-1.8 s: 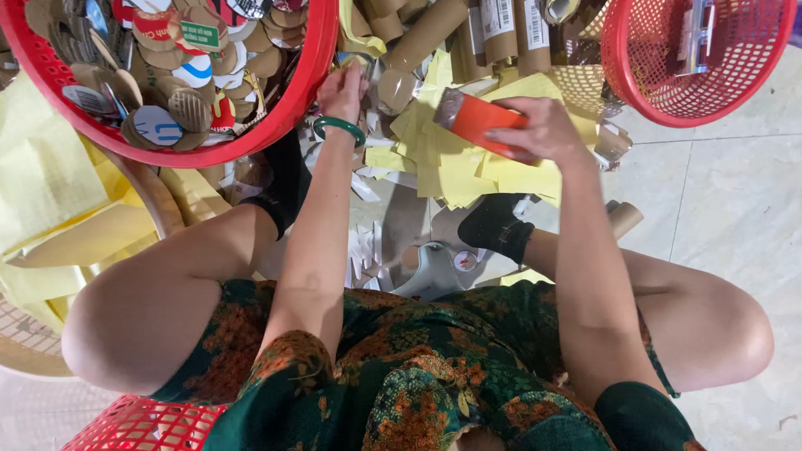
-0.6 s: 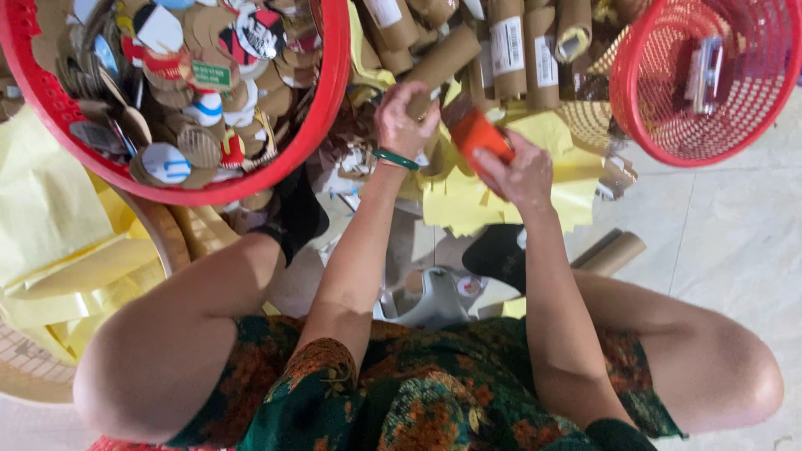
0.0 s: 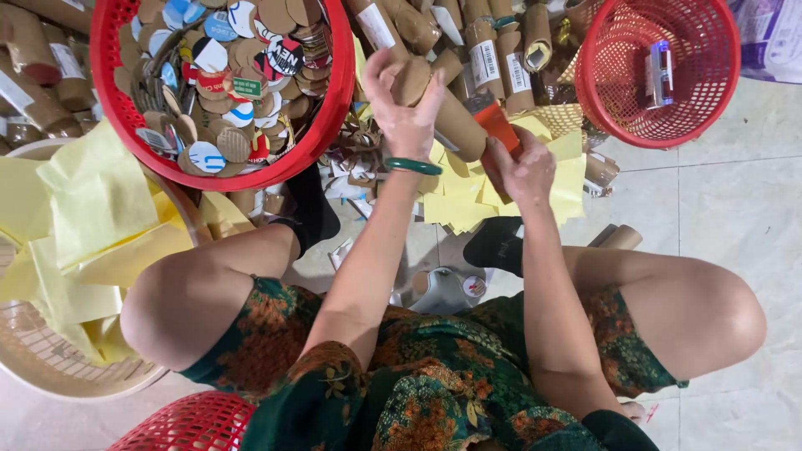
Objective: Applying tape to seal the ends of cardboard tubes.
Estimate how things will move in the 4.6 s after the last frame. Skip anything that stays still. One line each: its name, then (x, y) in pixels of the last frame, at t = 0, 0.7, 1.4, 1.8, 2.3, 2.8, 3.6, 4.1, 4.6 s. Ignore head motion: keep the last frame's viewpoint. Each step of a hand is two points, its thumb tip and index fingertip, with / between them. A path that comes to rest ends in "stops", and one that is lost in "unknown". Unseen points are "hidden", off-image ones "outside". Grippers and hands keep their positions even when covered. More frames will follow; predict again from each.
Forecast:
orange tape dispenser: (496, 132) (503, 139) (468, 128) (475, 112) (491, 97) (478, 102) (489, 106) (479, 116) (486, 110)
capped cardboard tube: (439, 110) (355, 42) hidden hidden hidden hidden hidden hidden hidden
brown cardboard tube: (446, 66) (446, 66) (446, 66) (446, 66) (446, 66) (446, 66) (394, 108) (392, 140) (393, 127)
left hand: (447, 75)/(403, 50) (361, 76)/(372, 68) (329, 97)/(326, 83) (270, 85)/(265, 75) (320, 89)/(319, 80) (387, 122)/(383, 117) (415, 142)/(391, 129) (393, 164)/(362, 126) (403, 143)/(389, 109)
right hand: (492, 141)/(509, 128) (506, 138)/(518, 130) (475, 135)/(483, 123) (488, 122)/(493, 109) (502, 104)/(507, 89) (488, 117)/(501, 97) (498, 117)/(508, 103) (486, 124)/(495, 111) (495, 121)/(501, 106)

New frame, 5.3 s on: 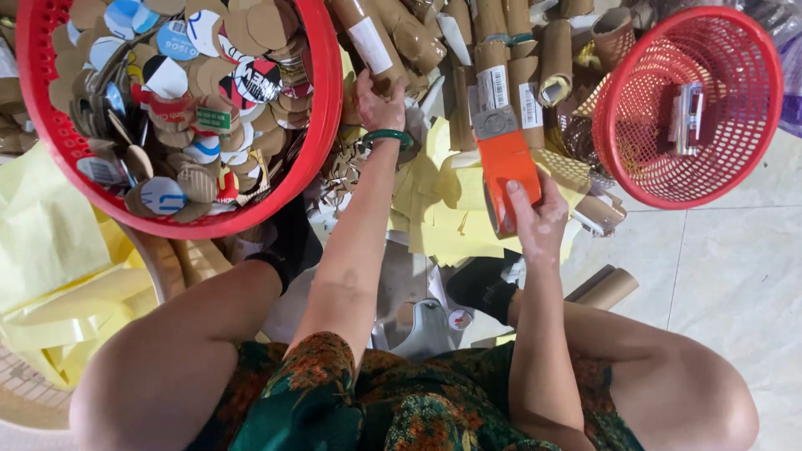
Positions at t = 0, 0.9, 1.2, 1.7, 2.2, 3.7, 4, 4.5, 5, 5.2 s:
orange tape dispenser: (506, 167) (478, 171) (474, 168) (471, 157) (475, 144) (437, 198) (455, 211) (457, 212) (428, 198) (423, 195)
brown cardboard tube: (409, 135) (382, 171) (383, 168) (383, 168) (383, 168) (383, 168) (383, 168) (383, 168) (383, 168) (387, 160)
left hand: (403, 80)/(371, 66) (395, 174)/(380, 141) (398, 178)/(380, 135) (313, 63)/(308, 52) (289, 18)/(270, 19) (375, 140)/(376, 143) (350, 127)/(351, 130) (344, 123)/(345, 124) (363, 138)/(343, 124) (400, 160)/(375, 125)
right hand: (513, 183)/(525, 165) (484, 186)/(495, 166) (481, 182)/(491, 163) (478, 172)/(489, 155) (483, 163)/(496, 142) (456, 224)/(454, 188) (473, 233)/(471, 199) (468, 230)/(471, 202) (430, 214)/(443, 192) (418, 216)/(432, 192)

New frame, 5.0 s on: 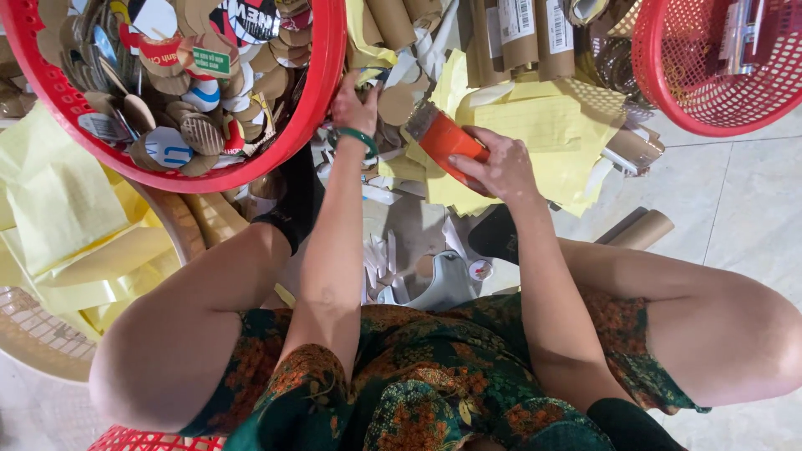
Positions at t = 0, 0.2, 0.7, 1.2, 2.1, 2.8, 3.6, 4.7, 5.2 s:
orange tape dispenser: (449, 143) (443, 139) (493, 114) (477, 128) (461, 124) (471, 128) (509, 123) (555, 99) (504, 104)
brown cardboard tube: (396, 110) (397, 101) (416, 91) (406, 94) (406, 94) (421, 88) (438, 75) hidden hidden
cardboard tube with barcode label: (518, 28) (518, 28) (518, 28) (518, 28) (518, 28) (518, 28) (518, 28) outside (409, 97)
brown cardboard disc: (397, 104) (396, 96) (417, 86) (408, 88) (408, 88) (420, 83) hidden hidden hidden
left hand: (377, 86)/(355, 73) (416, 105)/(386, 68) (426, 105)/(421, 60) (393, 106)/(374, 46) (384, 74)/(383, 76) (436, 81)/(427, 67) (411, 89)/(400, 101) (495, 64)/(505, 20) (391, 88)/(387, 74)
right hand: (451, 159)/(464, 135) (438, 163)/(452, 136) (485, 143)/(504, 118) (492, 153)/(494, 117) (461, 148)/(477, 119) (451, 154)/(473, 116) (500, 144)/(529, 117) (552, 119)/(577, 99) (502, 122)/(528, 94)

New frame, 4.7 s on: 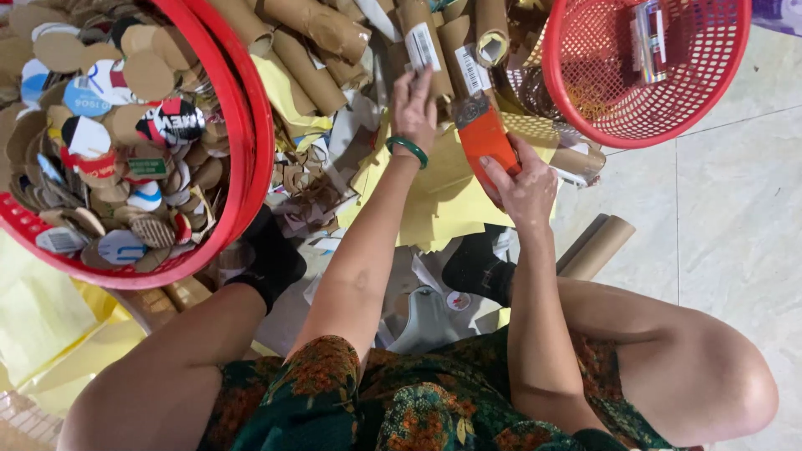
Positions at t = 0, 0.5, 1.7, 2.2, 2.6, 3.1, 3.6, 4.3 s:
orange tape dispenser: (485, 140) (432, 157) (406, 162) (418, 162) (435, 162) (435, 157) (439, 152) (443, 154)
cardboard tube with barcode label: (424, 48) (341, 158) (283, 244) (283, 244) (283, 244) hidden hidden (349, 182)
handful of cardboard discs: hidden hidden hidden (235, 144) (322, 164) stops
left hand: (430, 105)/(429, 64) (332, 144)/(326, 131) (231, 141)/(133, 128) (283, 134)/(231, 120) (358, 204)/(341, 186) (341, 186)/(323, 163) (383, 179)/(376, 153) (366, 191)/(355, 145)
right hand: (484, 161)/(507, 136) (432, 175)/(454, 142) (412, 181)/(425, 147) (423, 178)/(437, 145) (439, 177)/(452, 148) (439, 174)/(456, 146) (442, 169)/(462, 138) (444, 169)/(463, 139)

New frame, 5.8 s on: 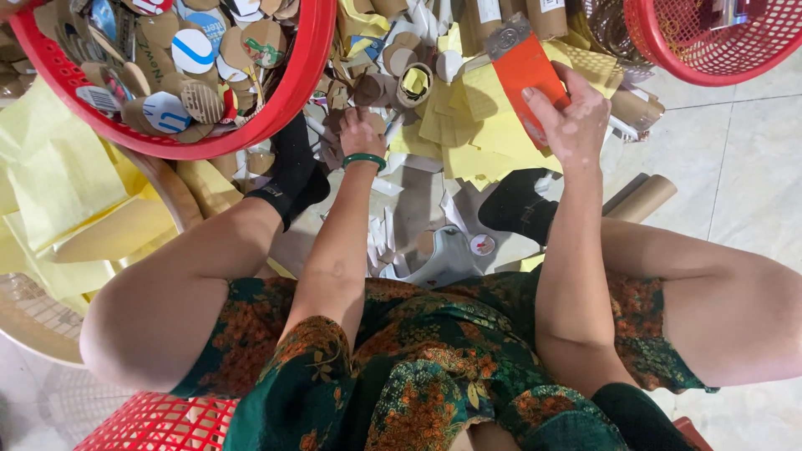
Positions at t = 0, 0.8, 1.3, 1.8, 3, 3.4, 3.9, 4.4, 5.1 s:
orange tape dispenser: (526, 75) (519, 81) (469, 99) (508, 134) (463, 123) (471, 110) (471, 108) (503, 127) (459, 126)
cardboard tube with barcode label: (415, 85) (412, 84) (407, 91) (407, 91) (414, 96) (403, 96) (403, 96) (403, 96) (414, 96)
left hand: (379, 138)/(364, 107) (420, 97)/(402, 57) (404, 51)/(417, 49) (381, 53)/(378, 57) (409, 108)/(420, 56) (414, 67)/(410, 45) (399, 62)/(416, 64) (337, 47)/(376, 64) (436, 93)/(413, 67)
right hand: (528, 90)/(546, 64) (520, 96)/(542, 70) (490, 128)/(493, 85) (526, 153)/(525, 114) (456, 151)/(474, 112) (493, 136)/(493, 96) (496, 140)/(491, 95) (516, 148)/(525, 117) (462, 149)/(477, 116)

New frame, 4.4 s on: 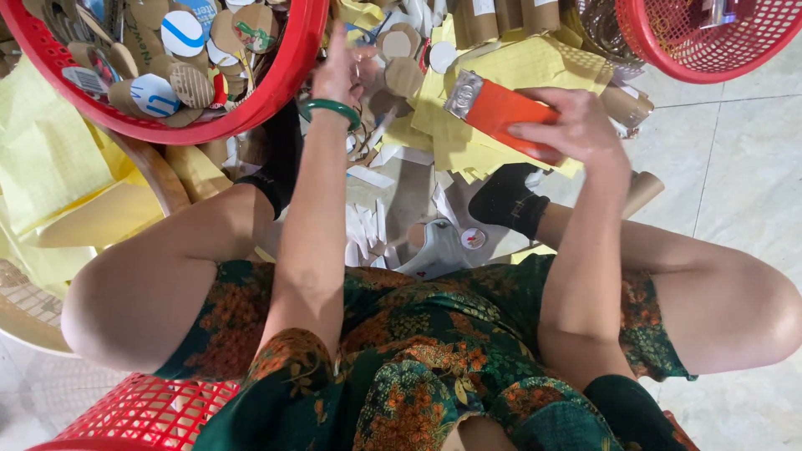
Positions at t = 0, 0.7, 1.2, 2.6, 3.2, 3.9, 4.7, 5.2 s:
orange tape dispenser: (504, 113) (460, 111) (466, 105) (504, 72) (540, 69) (534, 55) (521, 60) (512, 58)
cardboard tube with barcode label: (403, 79) (415, 79) (412, 62) outside stops
cardboard tube with white label: (480, 20) (480, 20) (480, 20) (480, 20) outside (425, 12) (429, 66) (420, 75)
left hand: (336, 29)/(376, 48) (437, 77)/(415, 50) (426, 61)/(415, 47) (417, 35)/(411, 26) (479, 45)/(493, 15) (393, 7)/outside (415, 51)/(413, 46) (413, 36)/(422, 3)
right hand: (517, 133)/(526, 103) (463, 133)/(478, 102) (442, 135)/(465, 88) (500, 96)/(527, 68) (533, 89)/(562, 67) (528, 76)/(558, 51) (520, 81)/(544, 55) (513, 83)/(538, 53)

